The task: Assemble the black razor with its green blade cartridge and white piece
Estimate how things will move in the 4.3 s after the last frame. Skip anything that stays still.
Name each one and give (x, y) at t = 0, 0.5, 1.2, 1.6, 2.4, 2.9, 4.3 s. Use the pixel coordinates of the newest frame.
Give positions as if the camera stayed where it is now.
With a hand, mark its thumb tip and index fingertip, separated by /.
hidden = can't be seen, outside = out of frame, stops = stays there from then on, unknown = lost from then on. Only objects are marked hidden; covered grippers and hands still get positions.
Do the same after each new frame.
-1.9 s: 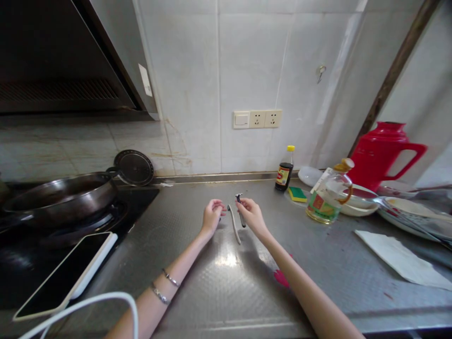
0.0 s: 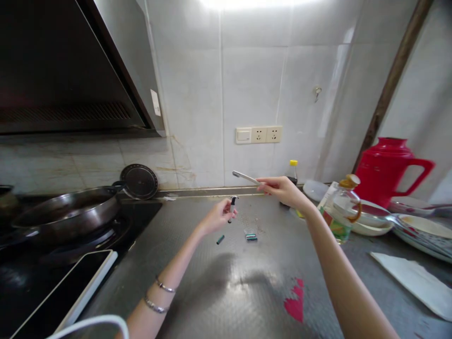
white toothbrush: (256, 182) (261, 188) (259, 189) (258, 192) (256, 193) (256, 192) (265, 194)
right hand: (262, 187)/(254, 181) (270, 195)/(262, 189) (264, 194)/(257, 192) (264, 197)/(257, 195) (264, 199)/(257, 196) (264, 198)/(257, 194) (271, 200)/(262, 196)

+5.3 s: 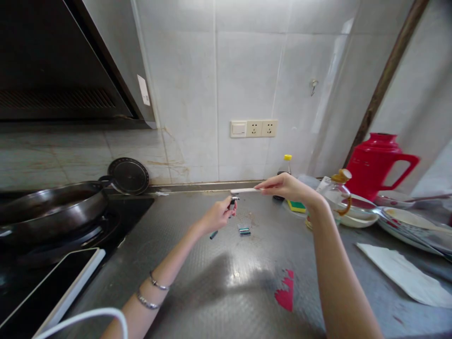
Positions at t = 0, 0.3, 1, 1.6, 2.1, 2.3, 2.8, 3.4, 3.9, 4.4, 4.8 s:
black and silver razor handle: (232, 204) (232, 205) (230, 204) (231, 204) (227, 230) (227, 231) (226, 231) (227, 235) (229, 237) stops
white toothbrush: (256, 189) (254, 191) (255, 190) (256, 187) (248, 194) (243, 208) (250, 212) (245, 217) (247, 220) (248, 222) (246, 223)
left hand: (233, 211)/(236, 212) (233, 211)/(236, 212) (231, 210)/(235, 211) (234, 212)/(235, 212) (233, 235)/(234, 227) (232, 233)/(234, 227) (226, 221)/(229, 232) (229, 224)/(228, 239) (231, 227)/(231, 242) stops
right hand: (262, 194)/(255, 191) (260, 195)/(253, 191) (261, 194)/(253, 191) (261, 191)/(254, 186) (250, 199)/(243, 192) (243, 212)/(237, 209) (249, 215)/(244, 213) (252, 225)/(243, 215) (255, 227)/(245, 216) stops

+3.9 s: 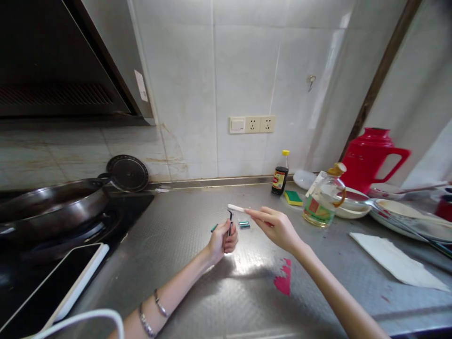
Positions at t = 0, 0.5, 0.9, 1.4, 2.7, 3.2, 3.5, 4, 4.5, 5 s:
black and silver razor handle: (230, 229) (229, 230) (228, 232) (227, 230) (221, 220) (222, 220) (223, 223) stops
white toothbrush: (247, 212) (248, 214) (246, 215) (247, 214) (245, 216) (251, 216) (249, 232) (246, 237) (241, 232) (245, 237)
left hand: (232, 219)/(232, 233) (233, 220)/(232, 233) (233, 219)/(233, 232) (232, 219)/(232, 231) (231, 219)/(231, 221) (231, 220)/(232, 220) (229, 223)/(234, 221) (230, 223)/(234, 220) (227, 221)/(231, 213) (228, 224)/(235, 216)
right hand: (255, 218)/(245, 209) (256, 221)/(247, 212) (254, 221)/(245, 212) (253, 221)/(245, 213) (253, 220)/(244, 213) (258, 226)/(250, 215) (256, 249)/(250, 230) (250, 252)/(246, 232) (248, 248)/(242, 227) (248, 257)/(243, 235)

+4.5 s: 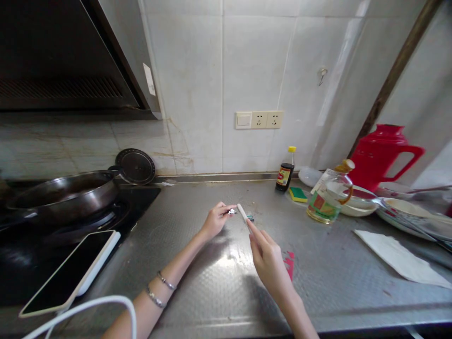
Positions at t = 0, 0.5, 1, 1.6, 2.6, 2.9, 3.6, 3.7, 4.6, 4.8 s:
white toothbrush: (247, 223) (250, 228) (239, 232) (240, 233) (238, 234) (238, 236) (252, 234) (255, 230) (240, 239) (251, 235)
left hand: (233, 214)/(237, 206) (234, 216)/(240, 209) (234, 215)/(240, 211) (235, 215)/(239, 211) (235, 217)/(241, 214) stops
right hand: (254, 238)/(248, 218) (253, 247)/(249, 226) (248, 251)/(242, 229) (248, 251)/(241, 229) (249, 252)/(242, 231) (249, 253)/(242, 232) (257, 252)/(253, 229) (259, 251)/(255, 228) (250, 255)/(242, 235) (254, 254)/(247, 232)

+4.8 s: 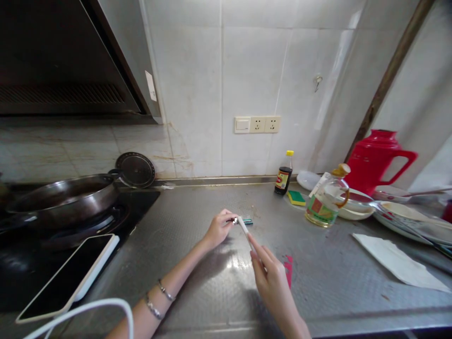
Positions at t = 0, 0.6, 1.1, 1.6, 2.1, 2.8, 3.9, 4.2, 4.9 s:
black and silver razor handle: (231, 220) (229, 215) (231, 230) (229, 228) (229, 229) stops
white toothbrush: (249, 238) (236, 240) (245, 203) (245, 209) (245, 209) (245, 211) (249, 212) stops
left hand: (235, 222)/(241, 220) (235, 219)/(236, 216) (238, 223)/(236, 228) (234, 221)/(233, 225) (234, 222)/(232, 225) (235, 224)/(232, 226) stops
right hand: (252, 257)/(246, 236) (244, 258)/(235, 238) (246, 205)/(240, 202) (244, 212)/(238, 208) (245, 211)/(239, 208) (245, 213)/(239, 210) (246, 213)/(243, 210) stops

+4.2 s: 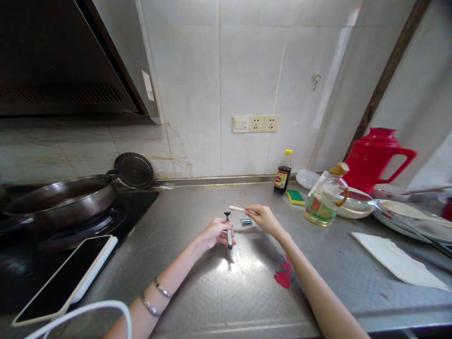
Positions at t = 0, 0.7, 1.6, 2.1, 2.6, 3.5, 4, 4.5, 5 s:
black and silver razor handle: (229, 231) (230, 232) (229, 230) (229, 224) (229, 225) (229, 226) (231, 218) (229, 226) (231, 225)
white toothbrush: (249, 211) (249, 211) (250, 207) (241, 223) (235, 236) (237, 232) (231, 237) (236, 238) (237, 236)
right hand: (246, 213)/(242, 210) (246, 213)/(241, 209) (247, 208)/(245, 207) (238, 223)/(234, 228) (232, 230)/(230, 236) (232, 229)/(230, 235) (230, 232)/(227, 239) stops

